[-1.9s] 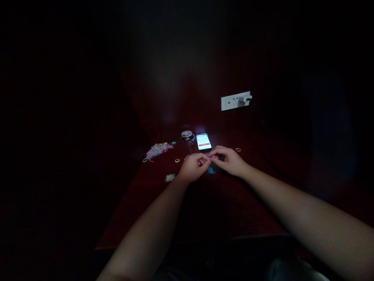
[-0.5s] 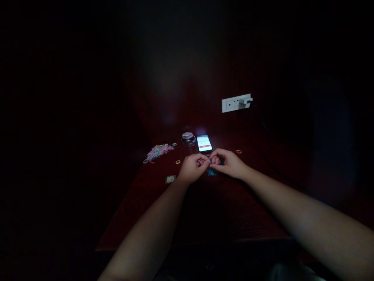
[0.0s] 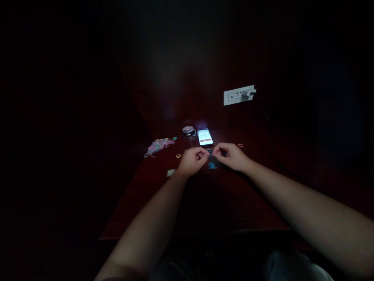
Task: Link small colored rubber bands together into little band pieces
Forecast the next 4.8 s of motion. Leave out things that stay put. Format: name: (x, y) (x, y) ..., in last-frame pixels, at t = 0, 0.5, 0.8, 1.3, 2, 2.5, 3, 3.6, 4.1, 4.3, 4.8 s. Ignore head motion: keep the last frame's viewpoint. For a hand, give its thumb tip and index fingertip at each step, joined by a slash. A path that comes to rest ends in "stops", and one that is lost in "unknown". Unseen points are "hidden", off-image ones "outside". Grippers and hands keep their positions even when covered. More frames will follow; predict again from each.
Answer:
small blue rubber band piece: (211, 154) (211, 163) (210, 162) (209, 165) hidden hidden hidden hidden hidden hidden hidden
left hand: (208, 155)/(209, 156) (209, 164)/(212, 163) (207, 163)/(211, 160) (207, 167)/(211, 163) (203, 167)/(207, 168) (207, 166)/(205, 167) (204, 164)/(206, 164) (207, 167)/(208, 165) stops
right hand: (213, 155)/(214, 156) (214, 154)/(215, 155) (214, 155)/(215, 155) (214, 155)/(214, 155) (218, 163)/(217, 165) (218, 164)/(217, 166) (218, 164)/(216, 166) (217, 165)/(215, 166) (216, 165)/(215, 166) (217, 165)/(215, 166) (218, 163)/(211, 166)

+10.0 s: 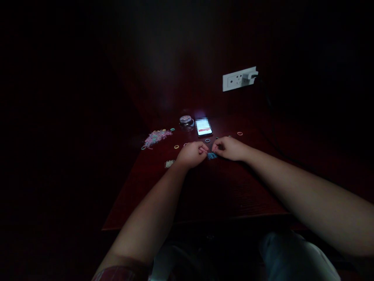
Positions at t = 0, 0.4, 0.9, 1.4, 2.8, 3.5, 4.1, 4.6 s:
left hand: (204, 153)/(209, 151) (207, 153)/(209, 152) (204, 155)/(211, 150) (207, 160)/(213, 152) (204, 152)/(209, 149) (205, 156)/(207, 155) (206, 152)/(208, 152) (152, 152)/(150, 147)

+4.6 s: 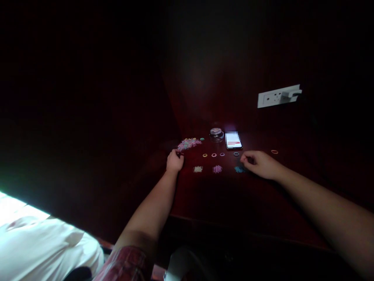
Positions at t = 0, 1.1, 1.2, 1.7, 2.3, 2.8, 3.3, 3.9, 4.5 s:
left hand: (183, 156)/(181, 152) (230, 152)/(226, 147) (238, 151)/(235, 146) (236, 154)/(235, 151) stops
right hand: (244, 163)/(244, 165) (241, 158)/(239, 155) (242, 156)/(240, 153) (243, 155)/(241, 157) (242, 156)/(240, 155) (242, 156)/(241, 157) stops

